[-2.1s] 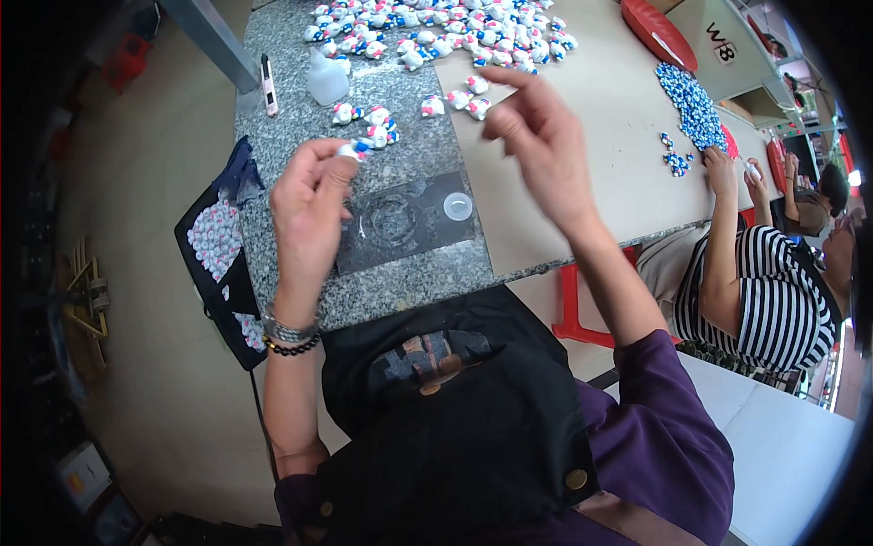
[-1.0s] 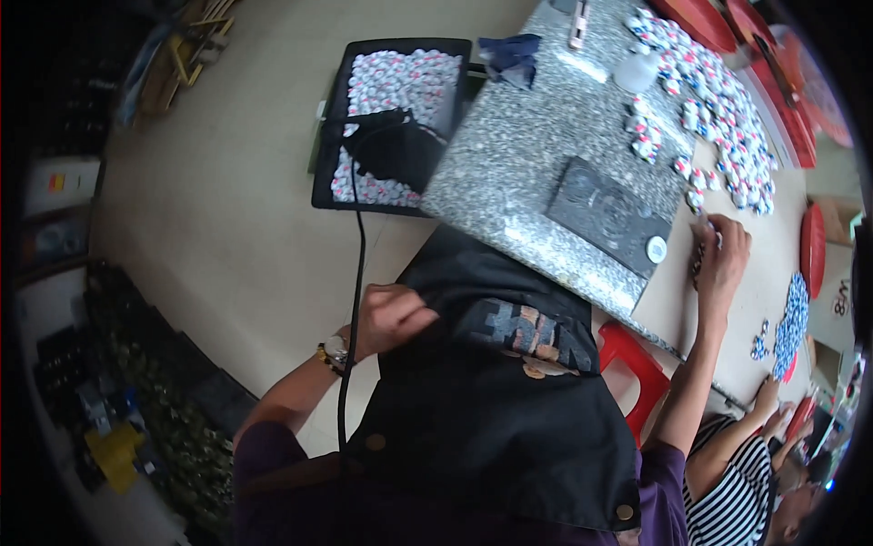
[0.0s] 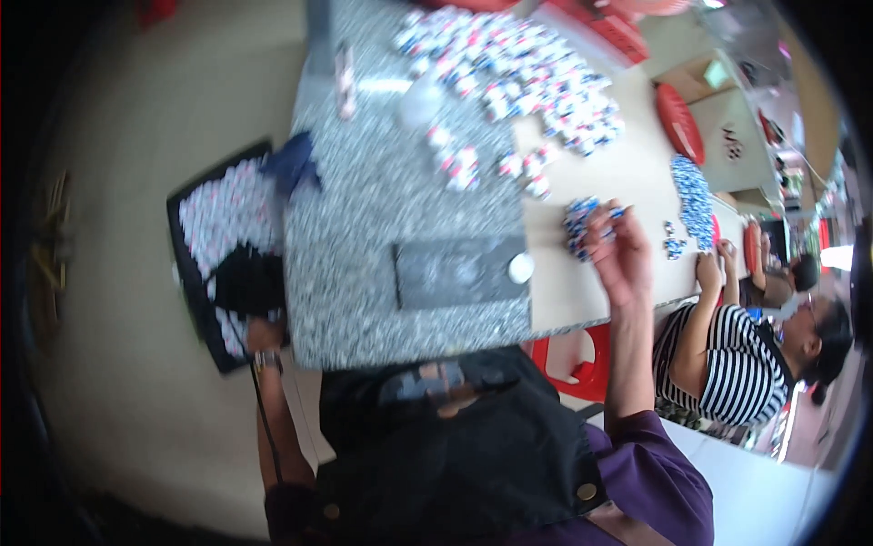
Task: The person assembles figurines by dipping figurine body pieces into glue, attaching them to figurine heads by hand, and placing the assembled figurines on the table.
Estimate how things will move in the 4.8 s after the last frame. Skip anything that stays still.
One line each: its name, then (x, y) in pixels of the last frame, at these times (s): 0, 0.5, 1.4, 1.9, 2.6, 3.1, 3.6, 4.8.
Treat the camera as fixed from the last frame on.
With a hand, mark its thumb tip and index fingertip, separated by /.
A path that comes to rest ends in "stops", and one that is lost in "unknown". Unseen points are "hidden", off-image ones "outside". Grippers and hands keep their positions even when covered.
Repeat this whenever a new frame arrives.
handful of white figurine heads: hidden hidden (295, 429) (425, 343) (438, 319) (440, 336) (442, 345) (465, 306)
blue figurine body: (615, 213) (603, 222) (594, 210) (572, 250) (553, 250) (525, 263) hidden (507, 287)
white figurine head: hidden hidden hidden hidden (446, 285) (450, 305) (457, 307) (494, 287)
left hand: (285, 314)/(267, 324) (269, 330)/(258, 332) (295, 414)/(291, 412) (375, 294)/(441, 306) (401, 272)/(458, 255) (416, 293)/(453, 289) (427, 299)/(455, 283) (506, 291)/(493, 288)
right hand: (632, 207)/(610, 203) (613, 218)/(601, 208) (611, 213)/(597, 201) (580, 257)/(574, 243) (558, 251)/(558, 238) (528, 266)/(530, 254) (514, 271)/(514, 265) (507, 295)/(514, 285)

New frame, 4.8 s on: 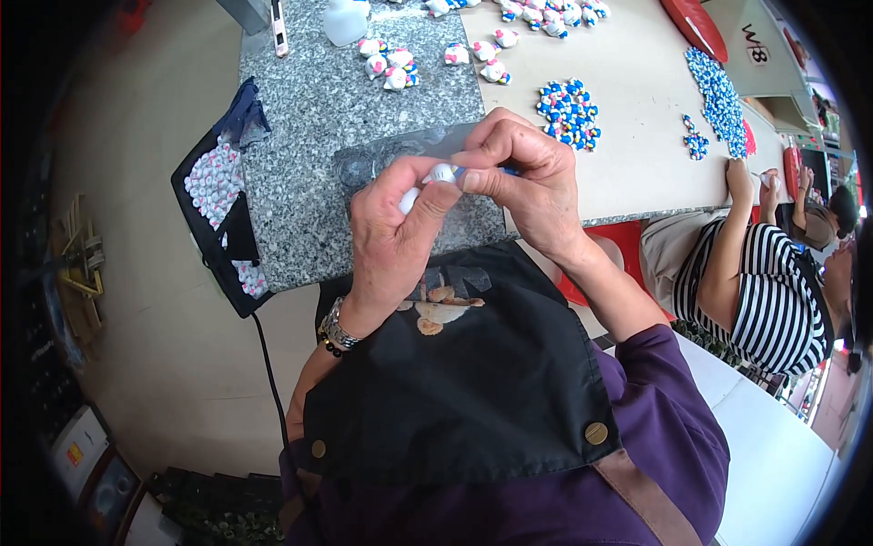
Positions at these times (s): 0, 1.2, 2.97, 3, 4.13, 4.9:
handful of white figurine heads: (411, 201) (362, 167) hidden hidden hidden (366, 194)
blue figurine body: (460, 175) (376, 88) (376, 88) (376, 88) hidden hidden
white figurine head: (441, 175) (365, 85) stops
blue figurine body: hidden (518, 133) (457, 162) (457, 164) (349, 110) (357, 97)
white figurine head: hidden (363, 142) (436, 162) (437, 164) (338, 105) (344, 90)
left hand: (452, 177)/(449, 179) (336, 125)/(377, 117) (433, 164)/(435, 149) (435, 166)/(435, 150) (333, 108)/(321, 106) (327, 141)/(375, 146)
right hand: (455, 182)/(462, 170) (530, 124)/(509, 117) (465, 167)/(473, 155) (464, 169)/(473, 158) (531, 110)/(532, 107) (514, 152)/(514, 132)

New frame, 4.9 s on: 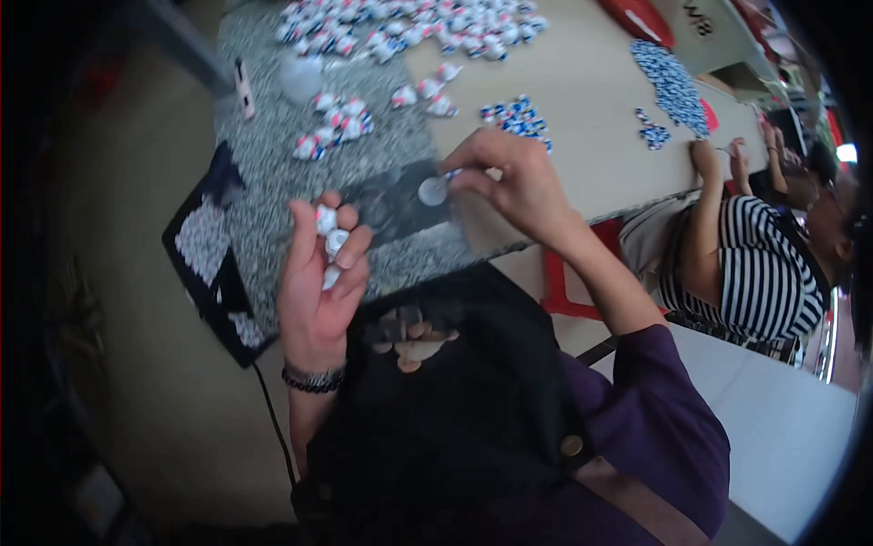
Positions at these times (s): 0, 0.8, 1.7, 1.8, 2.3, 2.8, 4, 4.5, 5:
handful of white figurine heads: (331, 246) (360, 253) (370, 241) (372, 244) (286, 209) hidden (368, 273) (385, 278) hidden
blue figurine body: (452, 175) (423, 193) (406, 214) (409, 218) (328, 174) (305, 174) stops
white figurine head: (325, 218) (357, 218) (396, 215) (400, 219) (312, 180) (292, 179) stops
blue figurine body: hidden hidden hidden hidden hidden (459, 140) (436, 171) (410, 203) (416, 220)
white figurine head: hidden hidden hidden hidden hidden hidden (374, 219) (393, 212) (402, 222)
left hand: (291, 204)/(331, 203) (341, 213)/(370, 196) (409, 222)/(391, 207) (412, 223)/(394, 207) (320, 187)/(313, 175) (301, 183)/(285, 178) (343, 202)/(385, 199) (383, 213)/(398, 199) (405, 226)/(399, 212)
right hand: (457, 184)/(452, 166) (440, 190)/(435, 183) (414, 220)/(417, 208) (414, 224)/(420, 213) (474, 115)/(468, 99) (464, 145)/(465, 135) (438, 178)/(443, 169) (411, 212)/(420, 197) (411, 227)/(433, 216)

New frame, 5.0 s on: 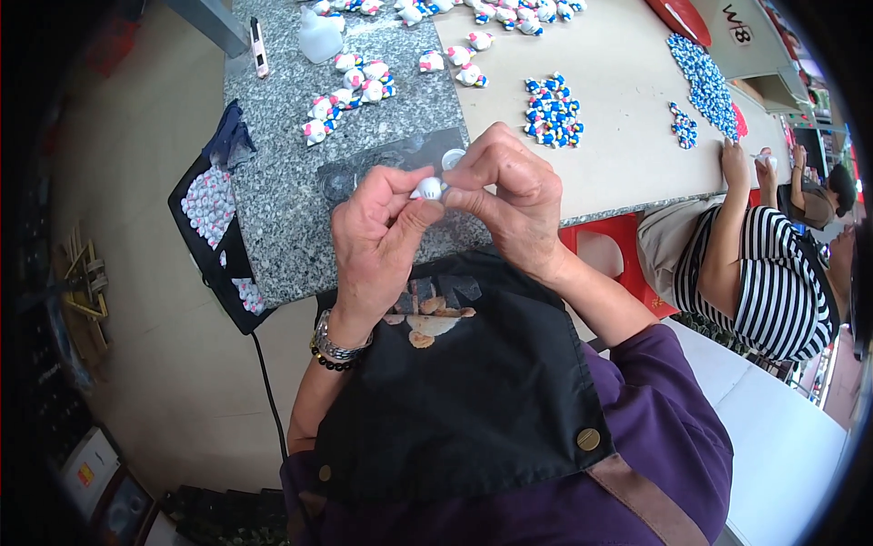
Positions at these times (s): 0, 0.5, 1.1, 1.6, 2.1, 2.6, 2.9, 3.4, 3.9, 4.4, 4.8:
blue figurine body: (445, 188) (329, 155) (330, 142) (330, 142) (330, 142) (330, 142) (330, 142) (330, 142) (330, 142) hidden hidden
white figurine head: (428, 188) (310, 159) (317, 137) (316, 136) (316, 136) (316, 136) (316, 136) (316, 136) (316, 136) hidden hidden
blue figurine body: hidden hidden (512, 99) (486, 130) (459, 158) (460, 163) (449, 164) (428, 196) (390, 165) hidden hidden
white figurine head: hidden hidden hidden (362, 192) (374, 193) (386, 185) (405, 178) (411, 193) (369, 166) (293, 133) hidden
left hand: (433, 194)/(427, 178) (318, 164)/(324, 151) (309, 140)/(285, 127) (360, 202)/(363, 168) (354, 192)/(379, 165) (366, 186)/(403, 162) (382, 176)/(418, 163) (403, 190)/(417, 176) (354, 164)/(367, 153) (301, 127)/(294, 124) (354, 135)/(322, 102)
right hand: (440, 196)/(466, 187) (521, 85)/(526, 68) (514, 100)/(505, 92) (486, 138)/(475, 116) (469, 163)/(470, 151) (475, 170)/(476, 161) (450, 175)/(454, 154) (429, 204)/(437, 185) (434, 160)/(433, 102) (539, 79)/(528, 73) (528, 80)/(517, 72)

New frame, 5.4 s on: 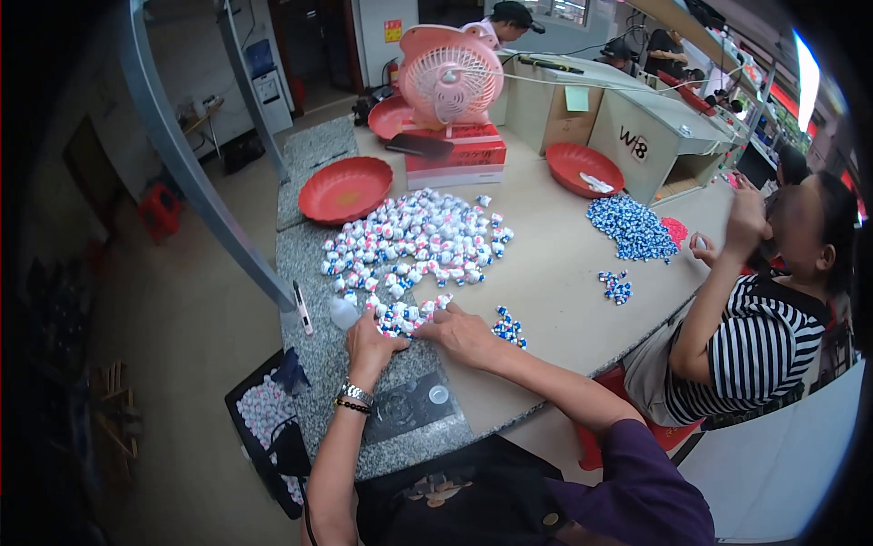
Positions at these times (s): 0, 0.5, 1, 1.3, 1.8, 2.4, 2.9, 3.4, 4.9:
bunch of assembled figurines: (397, 318) (407, 299) hidden hidden hidden hidden hidden hidden hidden
small bunch of assembled figurines: (432, 307) (432, 286) hidden hidden hidden hidden hidden hidden hidden
blue figurine body: hidden hidden (532, 292) (524, 291) (520, 326) (493, 337) (525, 330) (484, 350) (461, 357)
handful of white figurine heads: hidden hidden hidden hidden hidden hidden hidden (344, 513) (394, 431)
left hand: (404, 344)/(375, 314) (405, 323)/(375, 287) (404, 508)/(397, 511) (336, 526)/(338, 531) (349, 466)/(345, 472) (348, 473)/(338, 467) (339, 464)/(334, 454) (336, 517)/(336, 510) (380, 412)/(393, 400)
right hand: (440, 337)/(421, 334) (453, 310)/(431, 302) (539, 295)/(529, 274) (531, 289)/(518, 286) (524, 323)/(515, 321) (504, 325)/(495, 333) (530, 318)/(513, 325) (487, 351)/(475, 347) (466, 358)/(456, 352)

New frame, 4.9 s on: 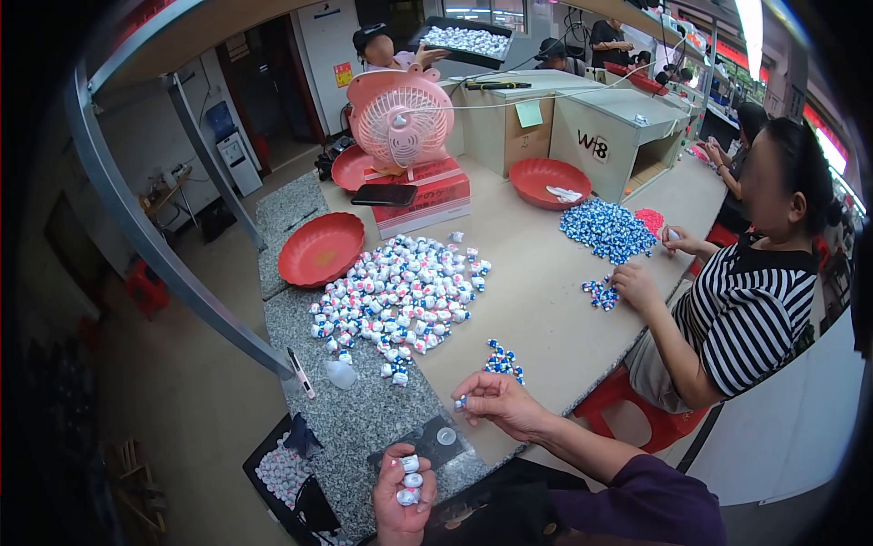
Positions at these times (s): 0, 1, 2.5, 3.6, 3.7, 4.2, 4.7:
blue figurine body: (461, 401) (463, 414) (444, 436) hidden hidden (398, 398) (398, 398)
handful of white figurine heads: (411, 480) (407, 480) (420, 474) hidden hidden (387, 463) (405, 483)
white figurine head: (409, 464) (400, 459) (424, 453) (385, 398) stops
blue figurine body: hidden hidden hidden (481, 380) (482, 378) (448, 421) (454, 434)
left hand: (394, 465)/(404, 452) (383, 461)/(406, 453) (418, 454)/(424, 445) (396, 399)/(383, 394) (394, 395)/(382, 392) (373, 437)/(397, 419) (383, 459)/(410, 441)
right hand: (466, 401)/(456, 397) (463, 415)/(457, 408) (445, 439)/(440, 431) (495, 391)/(484, 386) (498, 394)/(487, 388) (450, 421)/(446, 416) (459, 433)/(461, 429)

